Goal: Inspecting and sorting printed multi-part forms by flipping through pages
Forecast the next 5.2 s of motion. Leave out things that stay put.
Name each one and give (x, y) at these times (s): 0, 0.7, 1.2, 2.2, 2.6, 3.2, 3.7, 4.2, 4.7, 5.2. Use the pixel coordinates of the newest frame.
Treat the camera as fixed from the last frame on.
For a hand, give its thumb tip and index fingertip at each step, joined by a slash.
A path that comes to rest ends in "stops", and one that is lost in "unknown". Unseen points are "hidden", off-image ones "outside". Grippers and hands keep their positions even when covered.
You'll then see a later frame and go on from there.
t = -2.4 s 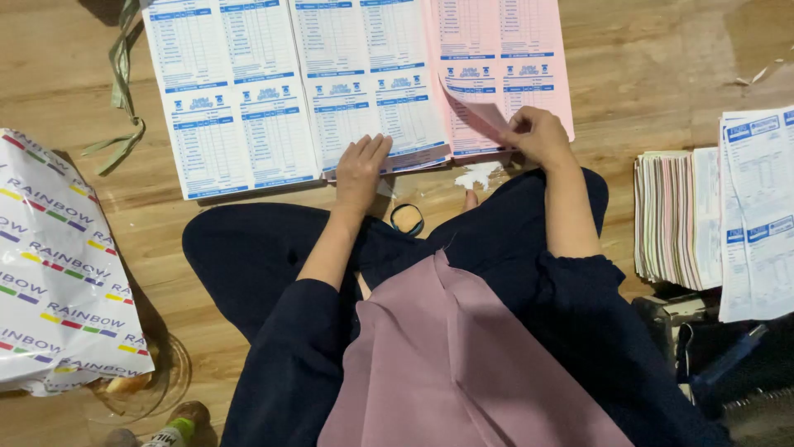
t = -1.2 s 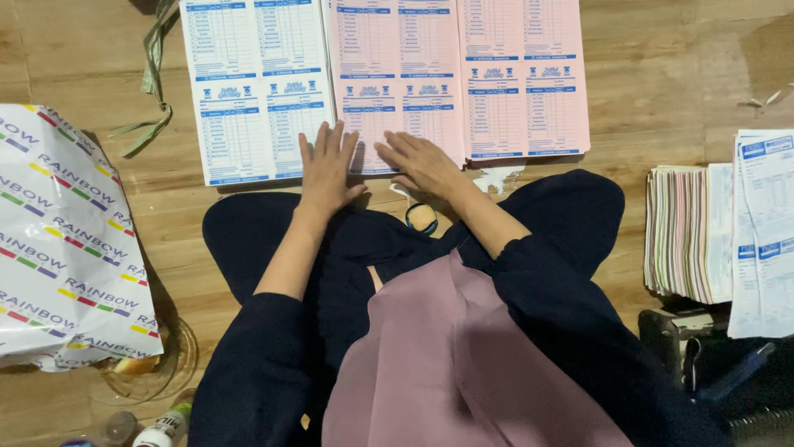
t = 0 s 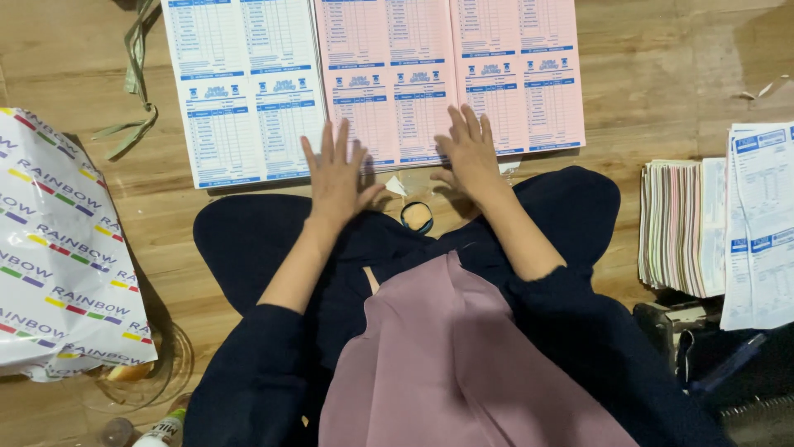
white printed form sheet: (247, 84) (247, 84) (247, 84) (244, 43) (387, 65) hidden hidden hidden hidden hidden
pink printed form sheet: (517, 72) (517, 72) (517, 72) (520, 66) (524, 40) (392, 70) (389, 74) (389, 83) stops
left hand: (386, 187)/(365, 151) (391, 204)/(389, 186) (283, 183)/(258, 127) (250, 120)/(252, 80) (393, 138)/(402, 112) (388, 190)/(384, 176) (355, 169)/(348, 135) (360, 174)/(350, 140) (325, 186)/(297, 127) (272, 180)/(271, 149)
right hand: (433, 181)/(439, 143) (441, 191)/(451, 184) (522, 143)/(529, 116) (539, 120)/(543, 110) (561, 94)/(547, 69) (389, 134)/(376, 120) (440, 167)/(438, 117) (449, 168)/(447, 114) (515, 147)/(516, 143) (522, 159)/(526, 154)

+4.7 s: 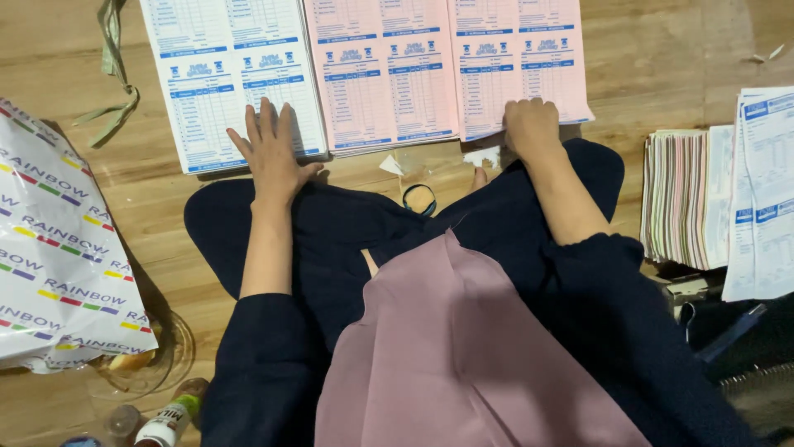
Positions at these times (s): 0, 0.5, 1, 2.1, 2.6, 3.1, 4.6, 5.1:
white printed form sheet: (233, 75) (233, 75) (233, 68) (383, 54) hidden hidden hidden hidden
pink printed form sheet: (519, 60) (526, 53) (529, 42) (506, 9) (396, 40) (383, 53) stops
pink printed form sheet: hidden hidden hidden (554, 38) (554, 38) (554, 38) (521, 49) (529, 33)
left hand: (319, 170)/(286, 108) (264, 165)/(261, 133) (260, 155)/(254, 149) (398, 125)/(422, 111) (413, 184)/(412, 173) (344, 162)/(340, 121) (246, 156)/(249, 148) (252, 149)/(251, 131)
right hand: (513, 124)/(515, 120) (521, 136)/(526, 131) (531, 104)/(549, 94) (492, 74)/(496, 52) (384, 109)/(369, 98) (376, 149)/(365, 110) (517, 125)/(520, 123) (533, 95)/(545, 89)

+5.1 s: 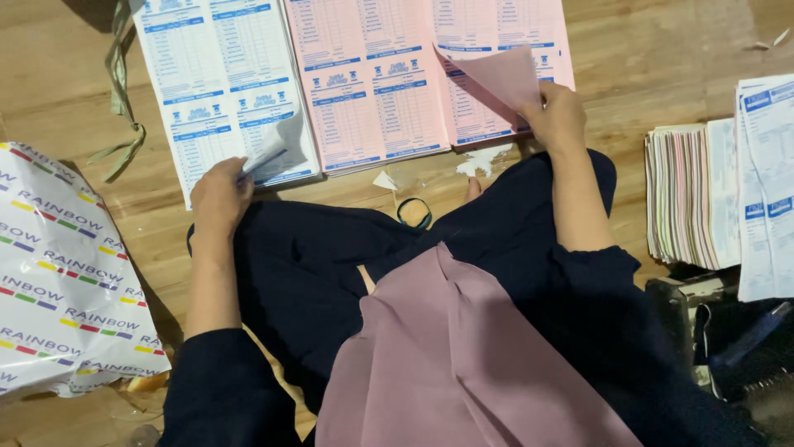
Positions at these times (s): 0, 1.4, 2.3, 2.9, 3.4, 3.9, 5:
white printed form sheet: (223, 94) (363, 74) hidden hidden hidden hidden hidden
pink printed form sheet: (499, 52) (495, 41) (358, 77) (363, 77) stops
white printed form sheet: hidden (223, 97) (223, 97) (223, 97) (223, 97) (223, 97) (301, 69)
pink printed form sheet: hidden (468, 82) (468, 82) (468, 82) (468, 82) (468, 82) (477, 48)
left hand: (248, 179)/(247, 162) (376, 143)/(402, 118) (342, 180)/(338, 167) (341, 172)/(324, 140) (340, 176)/(325, 149) (255, 198)/(233, 149) (332, 129)/(344, 110)
right hand: (516, 106)/(528, 100) (526, 79)/(518, 61) (366, 161)/(346, 141) (426, 162)/(427, 123) (427, 161)/(426, 124) (519, 124)/(524, 100) (514, 90)/(509, 65)

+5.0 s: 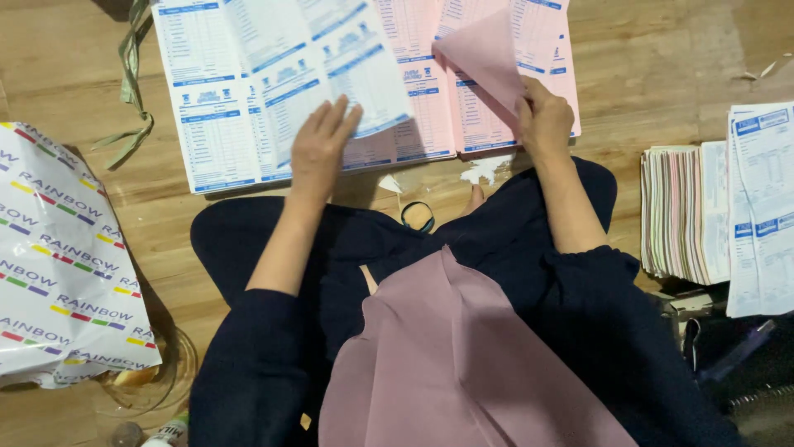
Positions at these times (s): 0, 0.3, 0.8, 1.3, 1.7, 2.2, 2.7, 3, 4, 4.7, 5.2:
white printed form sheet: (318, 68) (370, 81) hidden hidden hidden hidden hidden hidden hidden hidden hidden
pink printed form sheet: (502, 52) (473, 34) (372, 78) (371, 80) (379, 80) (379, 80) (379, 80) (379, 80) hidden hidden hidden
white printed form sheet: (217, 99) (217, 99) (217, 99) (217, 99) (217, 99) (234, 90) (273, 65) (346, 65) (356, 80) hidden hidden
pink printed form sheet: hidden (508, 69) (508, 69) (508, 69) (508, 69) (508, 69) (508, 67) (504, 64) (460, 53) (375, 79) (377, 75)
left hand: (344, 127)/(359, 109) (387, 154)/(410, 134) (379, 201)/(379, 195) (339, 181)/(332, 140) (256, 163)/(254, 157) (251, 167)/(241, 166) (263, 121)/(273, 91) (350, 115)/(359, 98) (395, 152)/(401, 137) (276, 191)/(266, 137) (258, 185)/(251, 151)
right hand: (523, 101)/(519, 77) (470, 86)/(456, 75) (392, 152)/(380, 139) (405, 162)/(395, 120) (506, 124)/(511, 122) (510, 127)/(510, 126) (505, 134)/(509, 126) (503, 134)/(509, 131) (436, 110)/(428, 107) (379, 172)/(362, 146) (381, 175)/(372, 137)

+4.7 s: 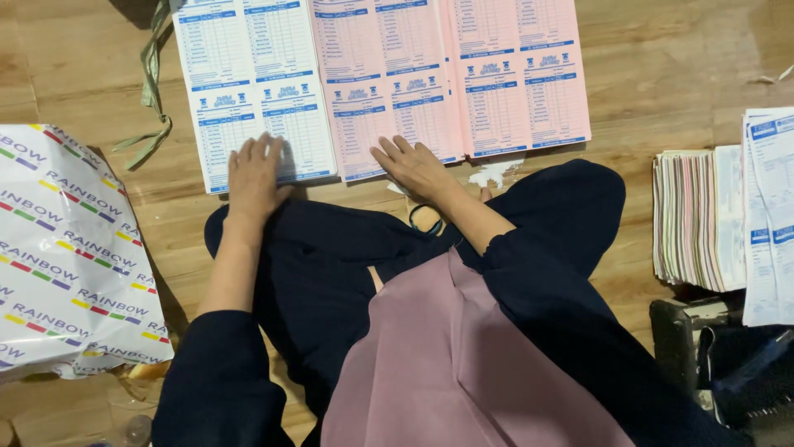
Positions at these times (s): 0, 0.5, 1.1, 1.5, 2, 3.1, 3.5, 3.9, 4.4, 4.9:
white printed form sheet: (253, 93) (250, 91) (243, 64) (359, 61) (392, 83) (387, 87) (387, 87) (387, 87) hidden hidden
pink printed form sheet: (517, 70) (517, 70) (517, 70) (493, 59) (533, 55) (518, 66) (521, 51) (513, 27) (383, 78) (396, 87)
white printed form sheet: hidden hidden (250, 96) (250, 96) (250, 96) (250, 96) (250, 93) (250, 93) (249, 95) (282, 67)
left hand: (290, 192)/(281, 141) (273, 187)/(267, 154) (226, 128)/(226, 123) (357, 111)/(380, 81) (403, 150)/(415, 128) (272, 187)/(264, 148) (261, 175)/(257, 174) (260, 173)/(257, 163) (264, 173)/(254, 172) (316, 126)/(327, 103)
right hand: (390, 175)/(373, 150) (392, 178)/(384, 141) (524, 134)/(525, 110) (530, 139)/(524, 140) (525, 118)/(531, 116) (531, 133)/(546, 127) (554, 107)/(572, 102) (550, 78)/(532, 68) (378, 146)/(369, 143) (412, 158)/(407, 111)

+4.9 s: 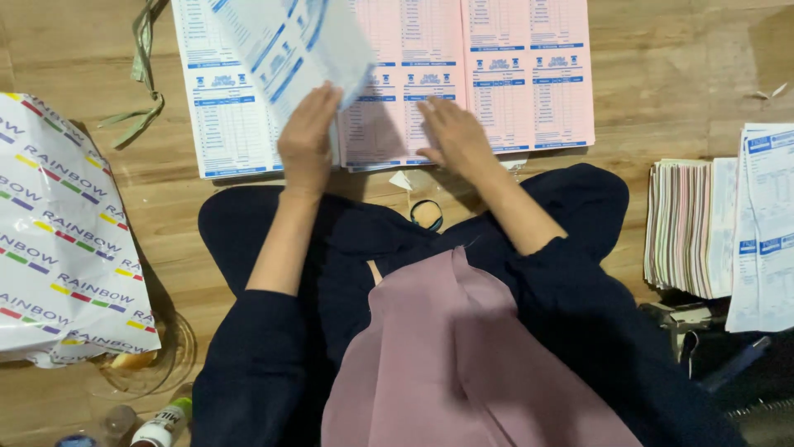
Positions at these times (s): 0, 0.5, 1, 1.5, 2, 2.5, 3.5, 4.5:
white printed form sheet: (292, 50) (392, 77) (400, 78) (404, 77) (404, 77) hidden hidden hidden
pink printed form sheet: (528, 70) (544, 65) (549, 65) (555, 51) (418, 68) (409, 70) hidden hidden
white printed form sheet: (236, 106) (236, 106) (236, 106) (236, 106) (257, 75) (255, 71) (407, 76) (398, 78)
left hand: (324, 115)/(338, 92) (409, 157)/(420, 145) (418, 172)/(428, 134) (277, 174)/(273, 134) (264, 161)/(261, 155) (266, 150)/(272, 136) (413, 151)/(429, 133) (319, 138)/(311, 104)
right hand: (418, 153)/(417, 104) (523, 135)/(526, 134) (535, 128)/(540, 125) (529, 104)/(528, 102) (376, 141)/(371, 135) (393, 170)/(381, 136) (531, 130)/(541, 125) (533, 118)/(552, 122)

